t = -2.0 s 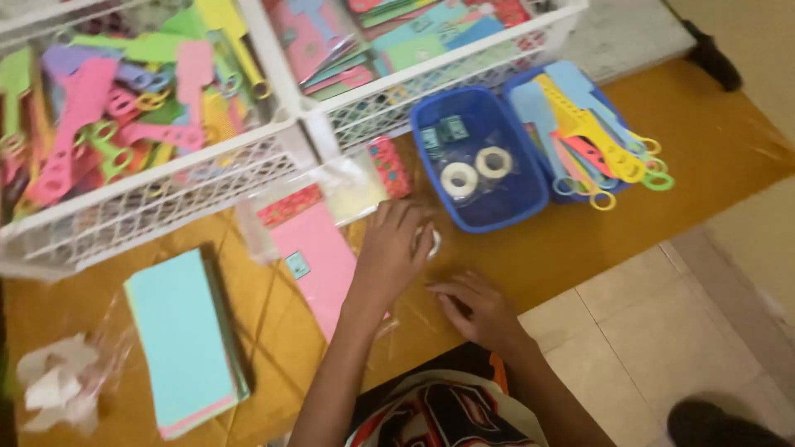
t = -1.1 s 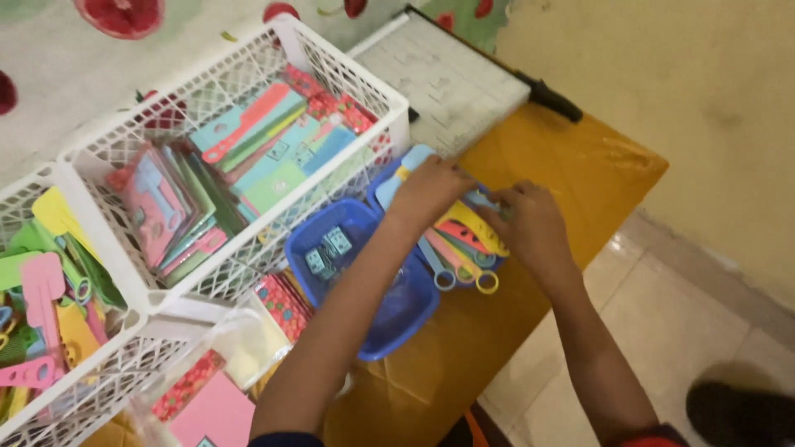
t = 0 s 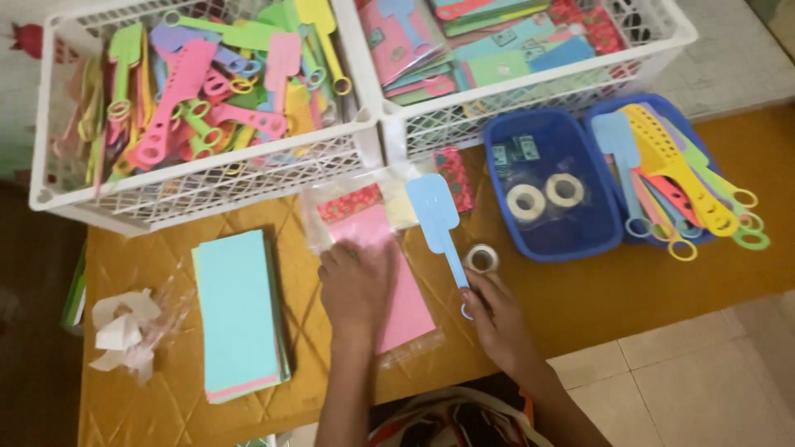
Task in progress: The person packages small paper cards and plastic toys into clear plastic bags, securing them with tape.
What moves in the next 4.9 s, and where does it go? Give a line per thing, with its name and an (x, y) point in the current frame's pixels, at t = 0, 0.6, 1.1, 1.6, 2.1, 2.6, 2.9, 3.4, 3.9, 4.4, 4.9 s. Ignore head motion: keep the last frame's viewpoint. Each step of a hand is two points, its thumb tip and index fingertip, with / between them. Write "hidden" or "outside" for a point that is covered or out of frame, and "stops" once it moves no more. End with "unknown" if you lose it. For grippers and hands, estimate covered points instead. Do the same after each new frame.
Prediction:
clear bag with pink card: (379, 273) (350, 259) (322, 244) (369, 251) (371, 254) (383, 249) (395, 250) (380, 270) (378, 260) (380, 267) (381, 267)
light blue plastic comb: (443, 236) (451, 254) (466, 319) (422, 279) (399, 252) (396, 239) (402, 240) hidden hidden hidden hidden
left hand: (392, 243)/(351, 249) (329, 245)/(327, 236) (289, 241)/(278, 221) (343, 238)/(336, 220) (340, 239)/(336, 221) (353, 238)/(349, 216) (366, 236)/(356, 214) (313, 247)/(316, 234) (448, 329)/(446, 322) (447, 333)/(447, 327) (455, 330)/(449, 330)
right hand: (469, 294)/(459, 271) (480, 309)/(472, 288) (510, 359)/(489, 343) (467, 320)/(458, 306) (462, 325)/(466, 309) (468, 307)/(472, 283) (449, 318)/(459, 298) (404, 350)/(392, 329) (461, 315)/(433, 296) (470, 316)/(434, 294) (471, 315)/(435, 291)

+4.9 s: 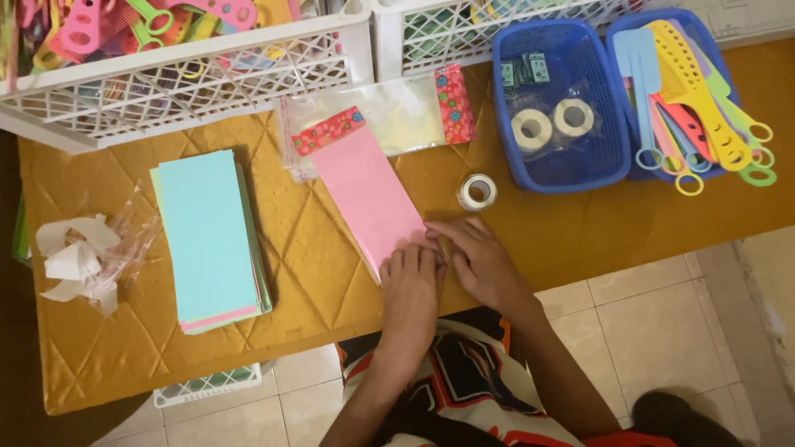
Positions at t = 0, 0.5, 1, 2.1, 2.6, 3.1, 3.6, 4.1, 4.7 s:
left hand: (442, 263)/(437, 263) (442, 265)/(433, 264) (443, 270)/(435, 271) (425, 269)/(427, 255) (314, 321)/(323, 319) (66, 246)/(73, 247) (97, 259)/(95, 254) (406, 285)/(394, 269) (385, 267)/(379, 262)
right hand: (460, 248)/(425, 222) (456, 249)/(424, 225) (438, 246)/(423, 223) (428, 247)/(414, 237) (424, 249)/(416, 240) (423, 250)/(412, 242) (428, 255)/(407, 246) (415, 281)/(405, 256) (421, 257)/(421, 250)

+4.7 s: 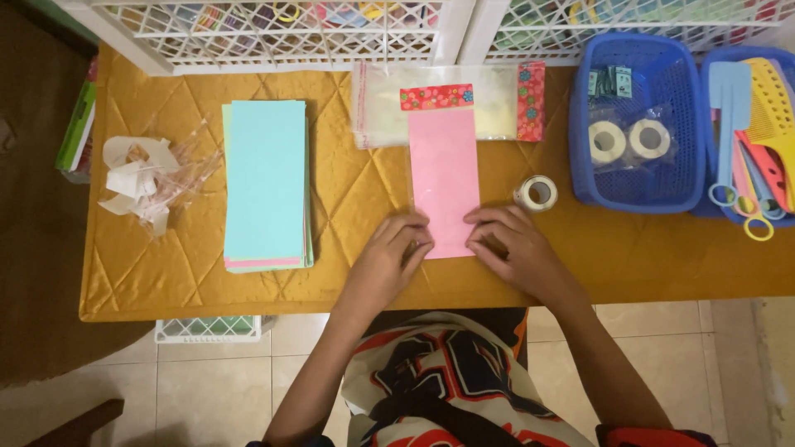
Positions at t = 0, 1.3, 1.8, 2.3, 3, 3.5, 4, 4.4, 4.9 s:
clear bag with pink card: (443, 174) (455, 177) (455, 173) (476, 169) (443, 191) (436, 176) stops
light blue plastic comb: hidden hidden hidden (483, 163) (454, 188) (451, 174) stops
small white sticker roll: (537, 194) (537, 194) (537, 194) (537, 194) (537, 194) (556, 219) (556, 212) (544, 206) (537, 233)
small round sticker: hidden hidden hidden hidden hidden hidden (564, 217) (556, 221) (595, 227)
left hand: (433, 248)/(428, 242) (429, 249)/(413, 251) (415, 212)/(422, 195) (443, 197)/(414, 164) (435, 193)/(415, 160) (544, 241)/(556, 208) (537, 229)/(544, 203) (531, 228)/(537, 209) (521, 247)/(533, 240)
right hand: (470, 246)/(472, 240) (496, 257)/(482, 223) (461, 251)/(457, 220) (524, 222)/(530, 226) (568, 224)/(589, 202) (550, 236)/(586, 191) (547, 232)/(570, 204) (542, 226)/(558, 207) (603, 230)/(606, 223)

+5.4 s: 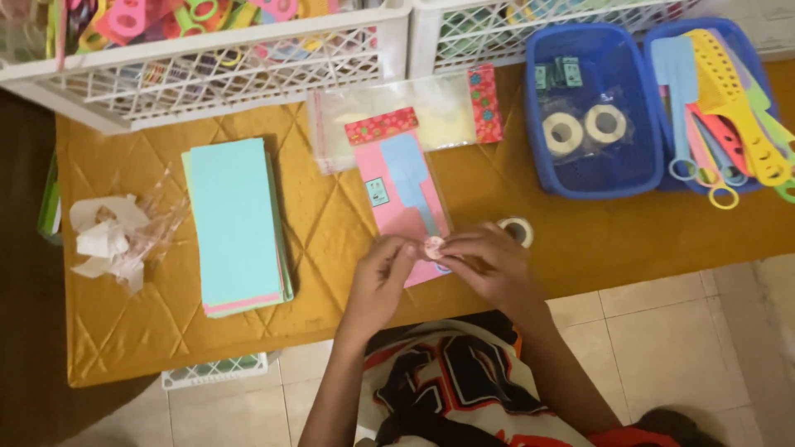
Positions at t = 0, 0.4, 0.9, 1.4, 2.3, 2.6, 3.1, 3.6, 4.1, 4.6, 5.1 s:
clear bag with pink card: (400, 196) (400, 196) (400, 196) (400, 196) (400, 193) (436, 158) outside outside outside outside outside
light blue plastic comb: (415, 192) (415, 192) (415, 192) (415, 192) (413, 184) (454, 165) outside outside outside outside hidden
small round sticker: (434, 248) (408, 240) (409, 237) (402, 239) hidden hidden outside outside outside outside outside
left hand: (413, 245)/(427, 251) (400, 246)/(397, 251) (405, 242)/(397, 249) (388, 236)/(367, 248) (400, 217)/(385, 222) (413, 211)/(384, 186) outside outside outside (563, 6)/outside (540, 48)/outside
right hand: (437, 257)/(439, 252) (417, 250)/(413, 242) (416, 255)/(416, 254) (413, 254)/(409, 246) (426, 250)/(418, 247) (501, 206)/(510, 165) outside outside outside outside (563, 133)/(568, 87)

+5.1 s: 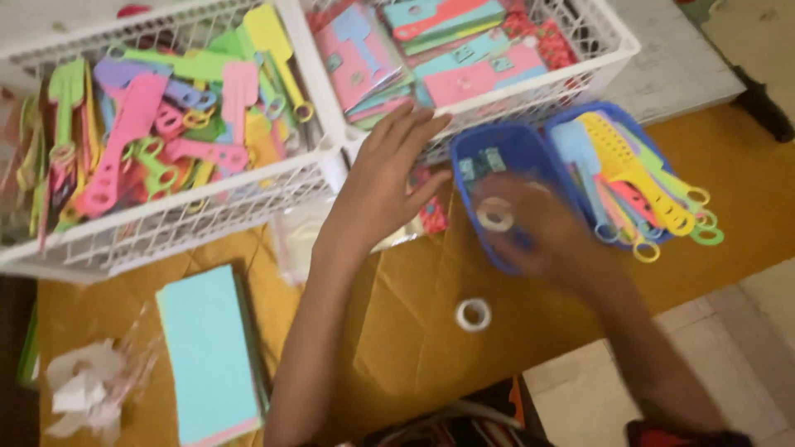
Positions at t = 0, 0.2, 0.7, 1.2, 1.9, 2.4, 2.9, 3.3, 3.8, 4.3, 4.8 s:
small white sticker roll: (472, 314) (463, 318) hidden hidden (468, 288) stops
clear bag with red floral header: hidden hidden (348, 232) (348, 232) (349, 224) (349, 227) (353, 254) (367, 290) (362, 292) stops
light blue paper card: (209, 354) (209, 354) (209, 354) (209, 354) (209, 354) (209, 354) (209, 354) (209, 354) (209, 354) (209, 354) (141, 385)
left hand: (447, 173)/(449, 119) (380, 256)/(373, 217) (362, 271)/(369, 258) (340, 268)/(337, 247) (337, 254)/(328, 255) (298, 241)/(300, 240) (344, 326)/(347, 334) (402, 368)/(412, 356) (427, 383)/(408, 361) (267, 385)/(247, 361) (245, 371)/(168, 362)
right hand: (487, 233)/(478, 199) (434, 335)/(426, 297) (438, 280)/(440, 276) (413, 243)/(402, 225) (410, 230)/(418, 226) (414, 196)/(412, 194) (417, 174)/(411, 174) (408, 224)/(382, 211) (391, 304)/(382, 297) (309, 292)/(296, 280) (217, 288)/(220, 265)

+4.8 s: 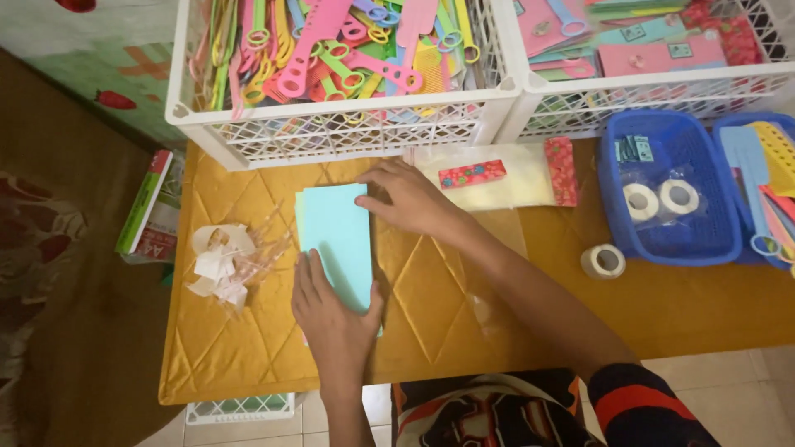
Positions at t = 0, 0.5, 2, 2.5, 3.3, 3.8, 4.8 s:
clear bag with red floral header: (487, 242) (487, 242) (489, 217) (484, 231) (490, 222) (493, 204) (517, 213)
light blue paper card: (338, 255) (332, 248) (563, 304) (516, 309) (522, 290) (514, 263) (530, 247)
left hand: (374, 283)/(312, 253) (381, 283)/(302, 255) (475, 175)/(470, 178) (465, 188)/(465, 191) (484, 202)/(484, 193) (478, 211)/(475, 207) (537, 217)/(530, 224)
right hand: (358, 201)/(358, 183) (362, 199)/(369, 193) (571, 309)/(594, 265) (535, 313)/(547, 264) (533, 297)/(549, 245) (538, 285)/(528, 296) (553, 259)/(540, 282)

